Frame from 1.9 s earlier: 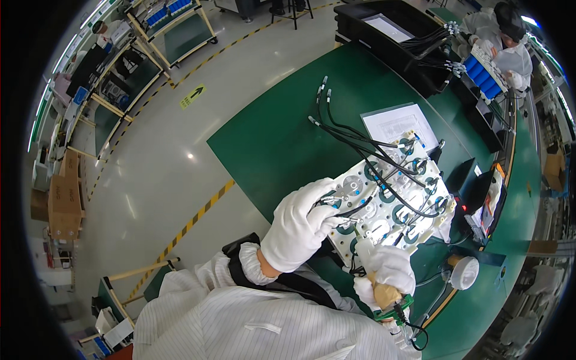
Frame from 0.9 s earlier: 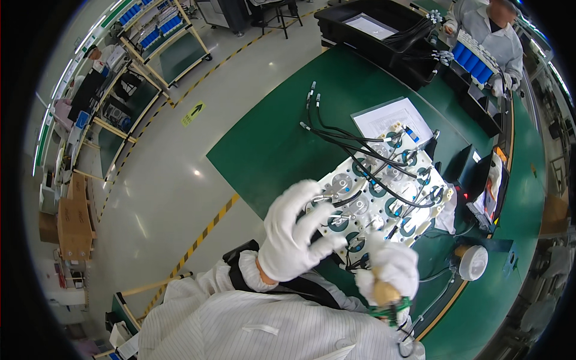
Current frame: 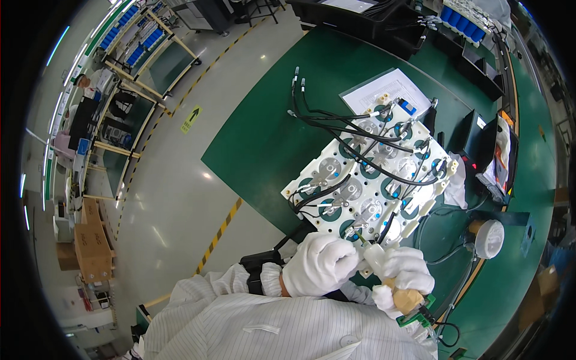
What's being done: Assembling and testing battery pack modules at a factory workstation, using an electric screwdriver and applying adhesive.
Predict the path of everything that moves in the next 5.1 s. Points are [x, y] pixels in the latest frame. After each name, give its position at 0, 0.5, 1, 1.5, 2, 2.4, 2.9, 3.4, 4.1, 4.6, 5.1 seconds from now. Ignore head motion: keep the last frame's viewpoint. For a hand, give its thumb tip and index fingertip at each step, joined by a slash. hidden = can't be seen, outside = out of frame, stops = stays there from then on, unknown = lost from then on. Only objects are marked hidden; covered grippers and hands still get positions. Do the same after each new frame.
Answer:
adhesive dispenser syringe with green cap and hose: [403, 295] [397, 295] [439, 278] [436, 279] [471, 268] [378, 144] [365, 145] [371, 143] [400, 165] [401, 163] [425, 168]
left hand: [347, 265]/[353, 258] [354, 264]/[358, 256] [360, 256]/[350, 254] [357, 258]/[347, 258] [368, 266]/[358, 257] [377, 268]/[360, 263] [381, 271]/[368, 263] [376, 270]/[364, 263] [374, 263]/[361, 260] stops
right hand: [361, 290]/[397, 283] [357, 290]/[391, 283] [428, 277]/[442, 260] [424, 281]/[438, 263] [474, 275]/[483, 245] [367, 126]/[377, 123] [350, 132]/[366, 128] [360, 124]/[370, 128] [393, 145]/[396, 145] [392, 143]/[398, 147] [415, 143]/[415, 146]

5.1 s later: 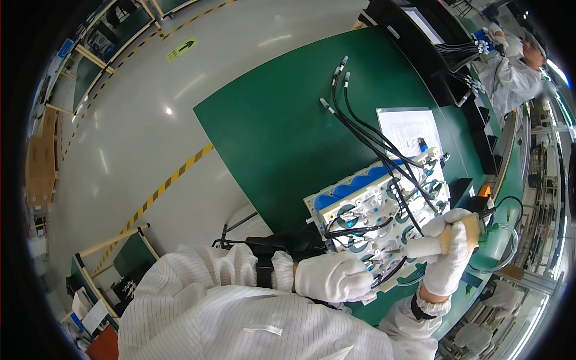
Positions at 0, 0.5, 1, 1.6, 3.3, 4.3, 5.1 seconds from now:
battery pack with blue cells, white frame and black cables: [379, 220] [379, 220] [379, 220] [379, 220] [379, 220] [372, 199] [358, 249]
adhesive dispenser syringe with green cap and hose: [452, 239] [436, 243] [439, 246] [392, 347] [488, 330] [484, 301] [484, 301]
left hand: [363, 291]/[353, 286] [360, 292]/[361, 283] [366, 294]/[353, 286] [352, 291]/[362, 286] [343, 144]/[367, 113] [309, 255]/[301, 213] [295, 272]/[299, 214]
right hand: [458, 222]/[448, 215] [431, 227]/[426, 222] [431, 227]/[427, 219] [353, 329]/[381, 326] [496, 323]/[496, 319] [434, 203]/[422, 185] [360, 286]/[380, 274]

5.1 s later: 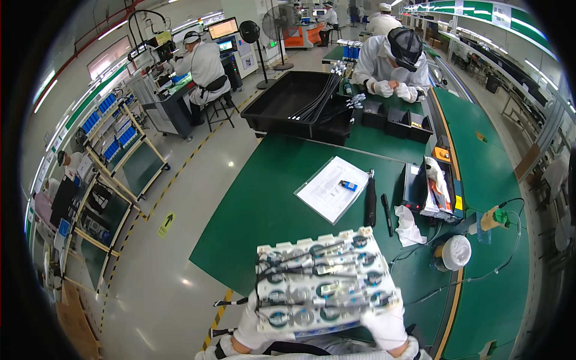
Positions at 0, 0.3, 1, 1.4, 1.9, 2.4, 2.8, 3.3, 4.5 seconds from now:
battery pack with blue cells, white frame and black cables: [324, 284] [315, 270] [305, 230] [315, 228] [320, 268] [322, 274] [323, 263] stops
left hand: [284, 321]/[272, 286] [262, 268]/[254, 246] [252, 236]/[254, 235] [287, 275]/[275, 264] [280, 304]/[263, 297] [282, 271]/[284, 267] [270, 265]/[271, 273] [182, 229]/[185, 211] [334, 240]/[327, 230]
right hand: [352, 310]/[373, 292] [358, 251]/[373, 245] [343, 208]/[356, 214] [350, 253]/[357, 246] [357, 299]/[362, 295] [375, 259]/[374, 258] [374, 252]/[367, 262] [373, 248]/[378, 252] [345, 230]/[344, 217]

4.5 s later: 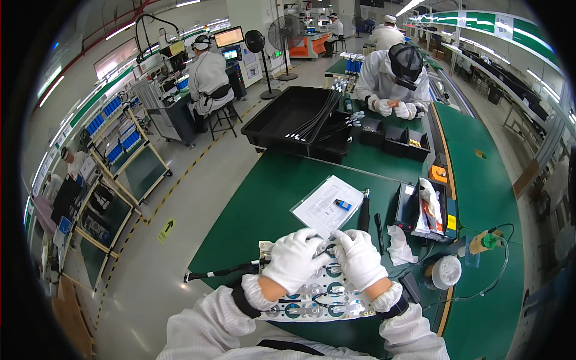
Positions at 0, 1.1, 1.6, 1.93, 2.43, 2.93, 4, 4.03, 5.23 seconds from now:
left hand: [325, 259]/[319, 249] [315, 264]/[311, 262] [315, 263]/[313, 255] [330, 274]/[321, 253] [336, 284]/[317, 269] [333, 283]/[324, 271] [311, 262]/[310, 259] [311, 262]/[310, 259] [321, 263]/[316, 257]
right hand: [338, 250]/[337, 237] [321, 256]/[323, 251] [328, 252]/[333, 245] [362, 249]/[368, 239] [335, 264]/[344, 248] [337, 263]/[344, 246] [323, 268]/[329, 263] [322, 268]/[327, 263] [331, 263]/[332, 260]

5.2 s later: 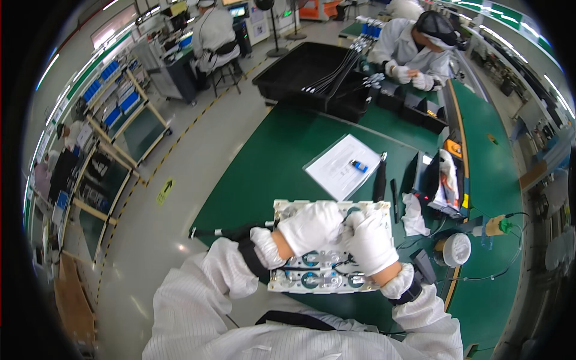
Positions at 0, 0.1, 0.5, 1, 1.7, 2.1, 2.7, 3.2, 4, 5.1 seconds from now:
left hand: [338, 228]/[333, 221] [341, 223]/[335, 221] [336, 229]/[332, 222] [335, 228]/[335, 221] [361, 223]/[357, 207] [371, 246]/[372, 213] [349, 261]/[350, 254] [405, 309]/[421, 261] [416, 311]/[429, 281] [331, 274]/[329, 265]
right hand: [349, 229]/[350, 225] [349, 228]/[353, 225] [353, 238]/[351, 230] [361, 228]/[349, 213] [365, 264]/[368, 255] [309, 306]/[306, 302] [359, 262]/[366, 243] [360, 263]/[366, 251] [355, 307]/[351, 292] [355, 266]/[347, 256]

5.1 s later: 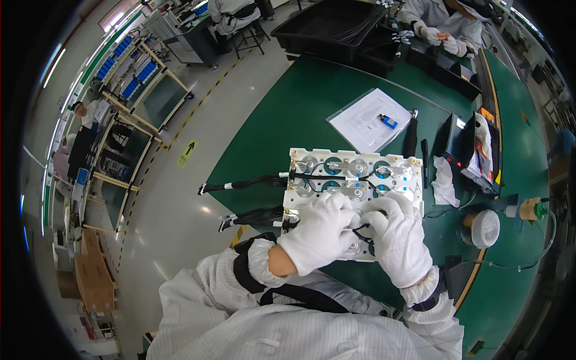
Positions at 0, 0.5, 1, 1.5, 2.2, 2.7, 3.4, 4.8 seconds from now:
left hand: [351, 238]/[350, 226] [352, 242]/[353, 233] [376, 274]/[369, 243] [382, 250]/[374, 236] [392, 244]/[385, 239] [279, 216]/[274, 214] [285, 219]/[277, 217] [369, 264]/[366, 254]
right hand: [380, 231]/[371, 217] [390, 234]/[377, 215] [404, 246]/[407, 228] [406, 242]/[410, 223] [414, 234]/[414, 221] [419, 231]/[422, 210] [420, 229]/[430, 202] [426, 233]/[432, 210]

